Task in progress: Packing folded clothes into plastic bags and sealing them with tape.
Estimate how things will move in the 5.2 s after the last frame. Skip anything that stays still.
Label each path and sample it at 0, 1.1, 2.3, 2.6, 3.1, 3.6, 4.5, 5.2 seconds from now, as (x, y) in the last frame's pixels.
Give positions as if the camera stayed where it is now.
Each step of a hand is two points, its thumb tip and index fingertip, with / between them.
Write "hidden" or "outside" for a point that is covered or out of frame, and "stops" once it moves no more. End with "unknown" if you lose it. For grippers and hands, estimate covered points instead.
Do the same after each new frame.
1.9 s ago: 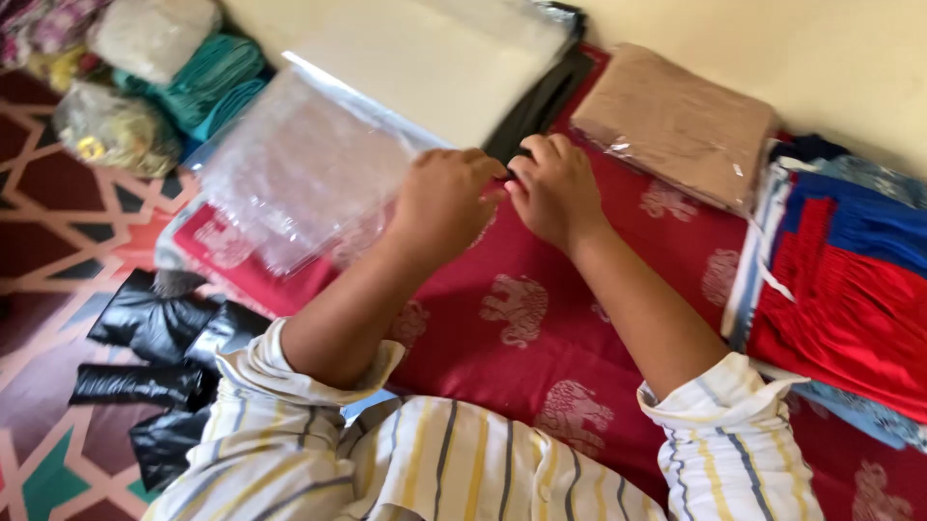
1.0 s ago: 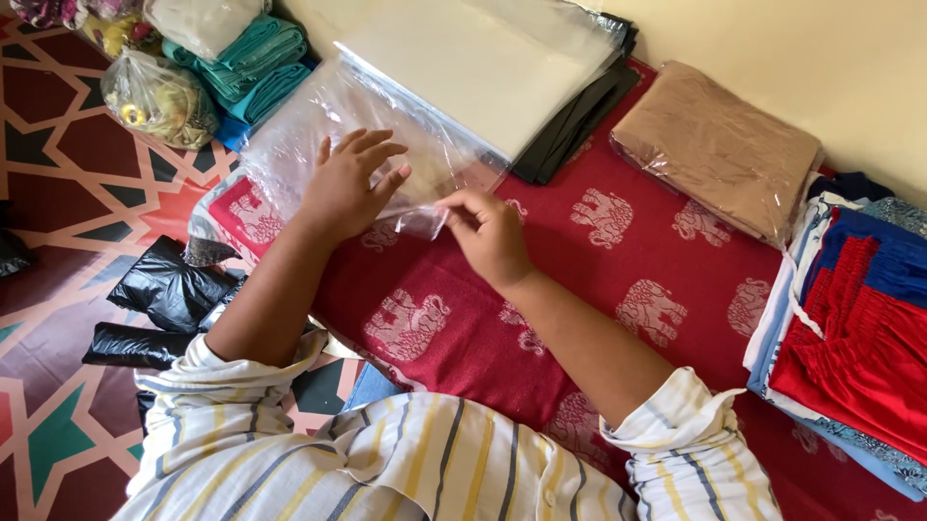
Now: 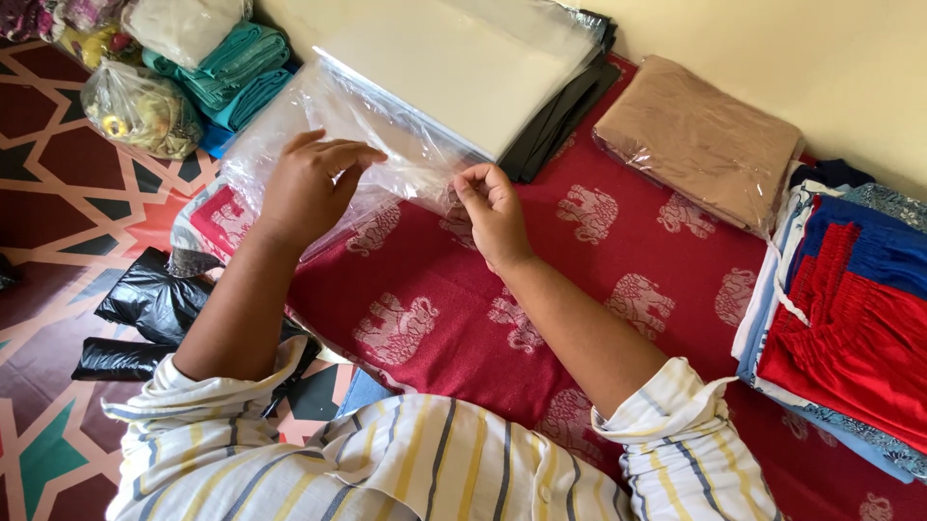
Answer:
clear plastic bag: (369, 145) (384, 193) (454, 216) (495, 220) (569, 290) (637, 325) (650, 350) (706, 341)
left hand: (367, 160)/(380, 158) (478, 176)/(511, 132) (480, 139)/(483, 128) (480, 140)/(485, 132) (480, 146)/(487, 138) (486, 165)/(506, 132) (582, 152)/(593, 162) (597, 219)/(600, 211)
right hand: (460, 175)/(461, 177) (433, 222)/(428, 216) (558, 233)/(545, 229) (626, 244)/(607, 236) (705, 364)/(691, 348) (721, 480)/(699, 480) (788, 262)/(777, 237) (727, 270)/(723, 279)

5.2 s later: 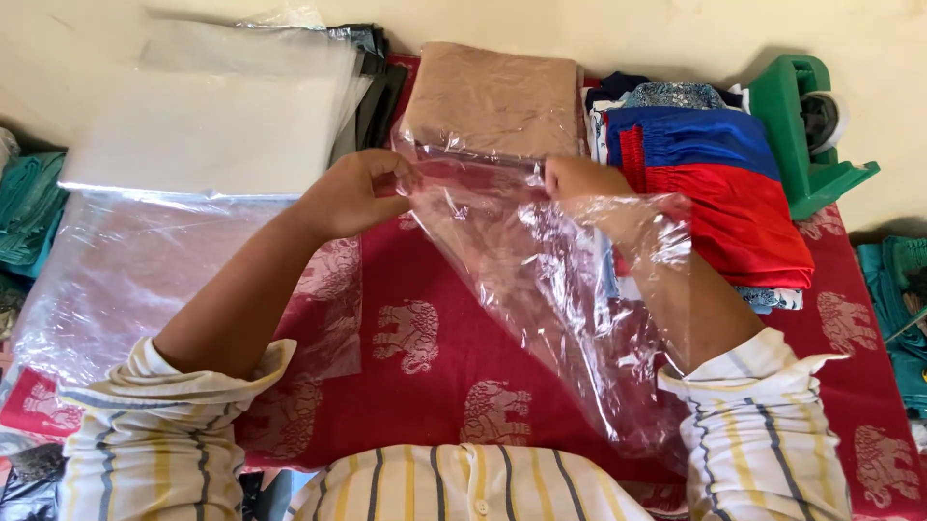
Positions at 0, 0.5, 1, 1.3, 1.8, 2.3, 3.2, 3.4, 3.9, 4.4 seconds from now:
clear plastic bag: (550, 268) (527, 175) (513, 144) (495, 172) (491, 189) (499, 206) (503, 214) stops
red and blue shorts: (707, 195) (707, 195) (707, 195) (707, 195) (707, 195) (707, 195) (725, 192) (754, 185) (741, 192) (726, 184)
left hand: (414, 203)/(415, 195) (413, 172)/(441, 127) (388, 163)/(412, 144) (395, 162)/(410, 144) (472, 335)/(465, 299) (454, 303)/(457, 296) stops
right hand: (555, 194)/(557, 203) (573, 90)/(578, 89) (564, 86)/(550, 63) (477, 265)/(494, 195) (474, 292)/(455, 224) (578, 275)/(588, 201) (765, 197)/(759, 206) (802, 190)/(799, 193) (767, 228)/(769, 219) (773, 223)/(771, 206)

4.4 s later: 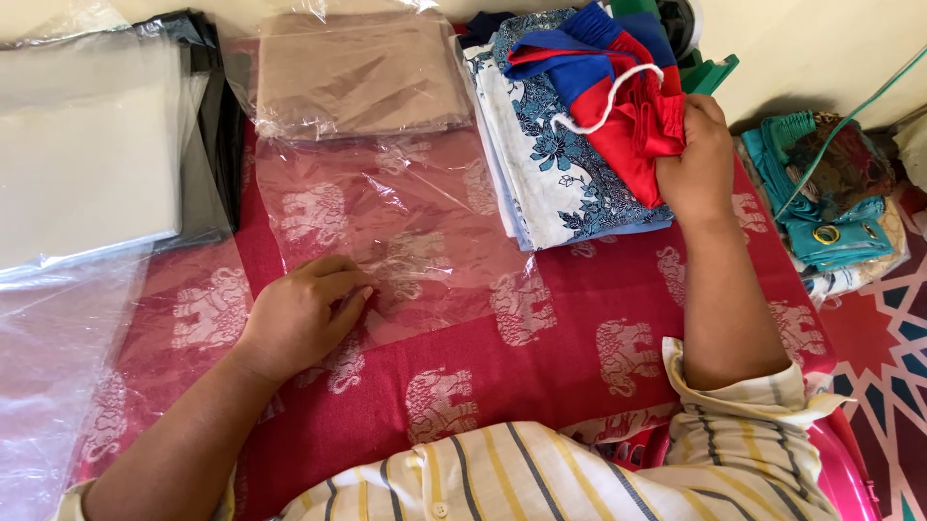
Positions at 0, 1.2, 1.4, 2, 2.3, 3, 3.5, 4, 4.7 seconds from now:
clear plastic bag: (388, 185) (347, 171) (359, 176) (344, 174) (351, 173) (350, 172) (344, 156) (345, 149) (336, 143)
red and blue shorts: (611, 98) (470, 243) (423, 308) (408, 284) (403, 290) (418, 301) (388, 267) (388, 231) (380, 213)
left hand: (367, 292)/(372, 282) (340, 308)/(364, 243) (338, 310)/(362, 228) (331, 308)/(360, 227) (344, 303)/(369, 236) (343, 293)/(384, 248) (333, 285)/(366, 232) (320, 282)/(366, 231) (335, 292)/(373, 249)
right hand: (657, 129)/(652, 112) (526, 270)/(526, 230) (485, 325)/(465, 290) (471, 345)/(457, 266) (471, 362)/(447, 290) (400, 308)/(397, 253) (350, 270)/(307, 239) (341, 241)/(311, 197) (341, 208)/(318, 167)

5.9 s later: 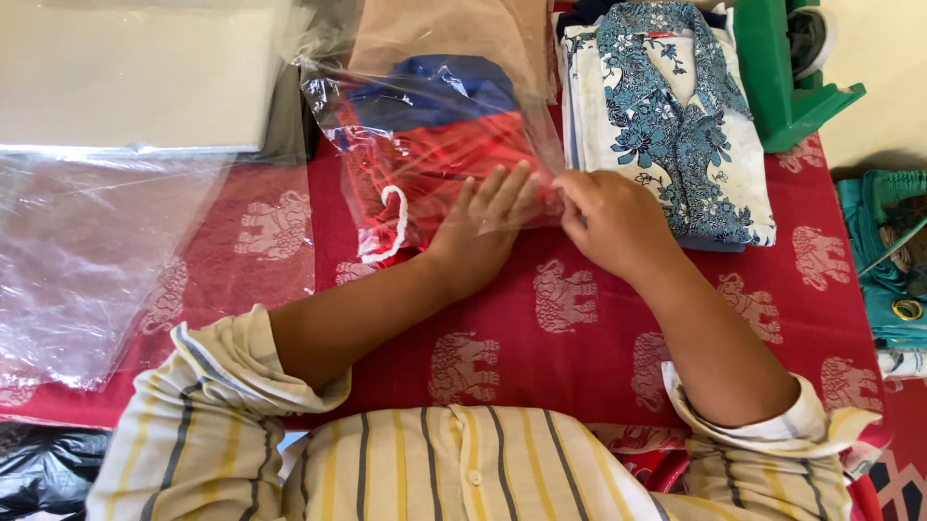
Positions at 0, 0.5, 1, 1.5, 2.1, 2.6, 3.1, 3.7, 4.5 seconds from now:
clear plastic bag: (435, 123) (445, 131) (467, 151) (467, 139) (449, 128) (464, 190) (448, 216) (449, 198) (438, 196)
red and blue shorts: (442, 156) (438, 152) (469, 184) (467, 181) (452, 130) (458, 179) (436, 202) (435, 169) (409, 168)
left hand: (510, 224)/(536, 181) (523, 210)/(545, 179) (451, 303)/(452, 286) (394, 267)/(380, 263) (405, 280)/(387, 280) (422, 355)/(421, 344) (443, 391)/(435, 385) (543, 273)/(559, 217) (595, 214)/(590, 207)
right hand: (571, 207)/(559, 187) (578, 248)/(554, 229) (556, 342)/(581, 327) (462, 297)/(447, 226) (443, 184)/(422, 120) (459, 301)/(429, 222) (448, 318)/(418, 234) (472, 275)/(459, 217) (428, 261)/(413, 213)

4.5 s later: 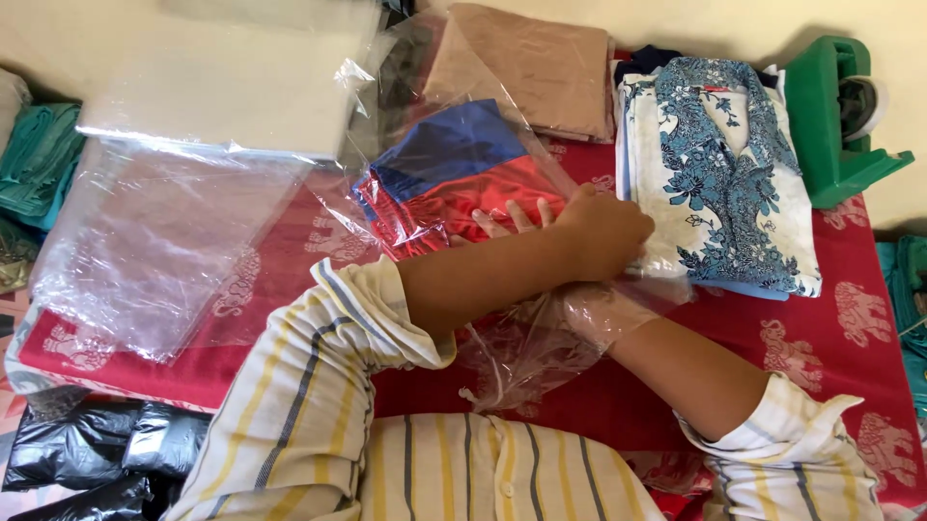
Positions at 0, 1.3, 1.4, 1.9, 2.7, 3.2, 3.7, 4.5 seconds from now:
clear plastic bag: (485, 217) (510, 217) (511, 218) (508, 222) (509, 230) (531, 242) (526, 230) (522, 242)
red and blue shorts: (463, 188) (496, 181) (492, 179) (479, 171) (466, 158) (471, 154) (479, 156) (484, 175)
left hand: (637, 250)/(632, 242) (504, 356)/(510, 352) (512, 359)/(518, 353) (506, 351)/(497, 349) (539, 346)/(536, 337) (478, 234)/(462, 157) (483, 56)/(479, 26) (498, 40)/(494, 20)
right hand: (470, 279)/(460, 231) (478, 271)/(481, 206) (474, 258)/(468, 197) (484, 254)/(502, 204) (491, 271)/(503, 223) (555, 421)/(522, 343) (672, 255)/(685, 239) (675, 299)/(675, 221)

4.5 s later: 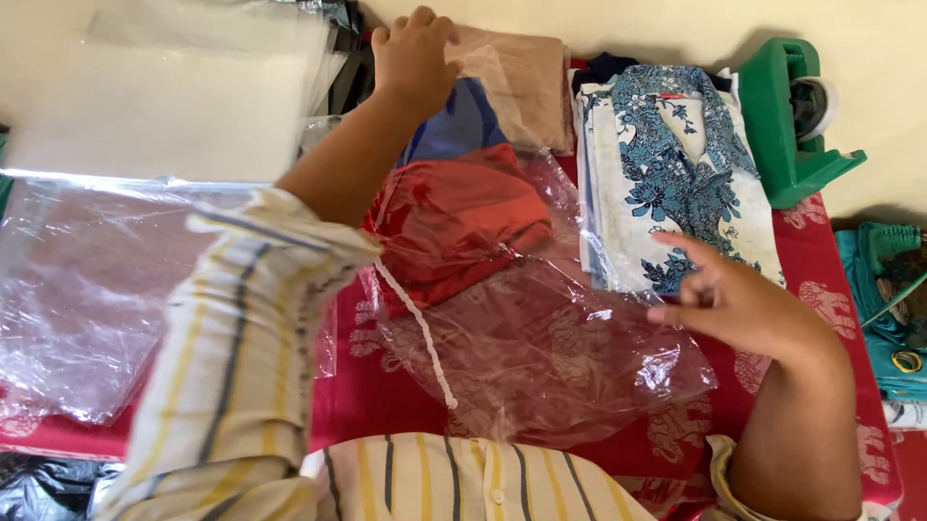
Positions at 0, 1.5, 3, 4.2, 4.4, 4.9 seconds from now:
clear plastic bag: (500, 260) (477, 275) (476, 281) (477, 285) (477, 286) (478, 313)
red and blue shorts: (456, 195) (457, 205) (460, 208) (463, 214) (460, 215) (471, 243)
left hand: (459, 60)/(453, 41) (465, 184)/(434, 110) (443, 299)/(444, 224) (383, 377)/(403, 346) (380, 362)/(391, 353) (358, 313)/(385, 304)
right hand: (655, 317)/(649, 237) (456, 166)/(468, 112) (475, 288)/(467, 223) (577, 349)/(553, 318) (570, 350)/(549, 332) (599, 343)/(553, 344)

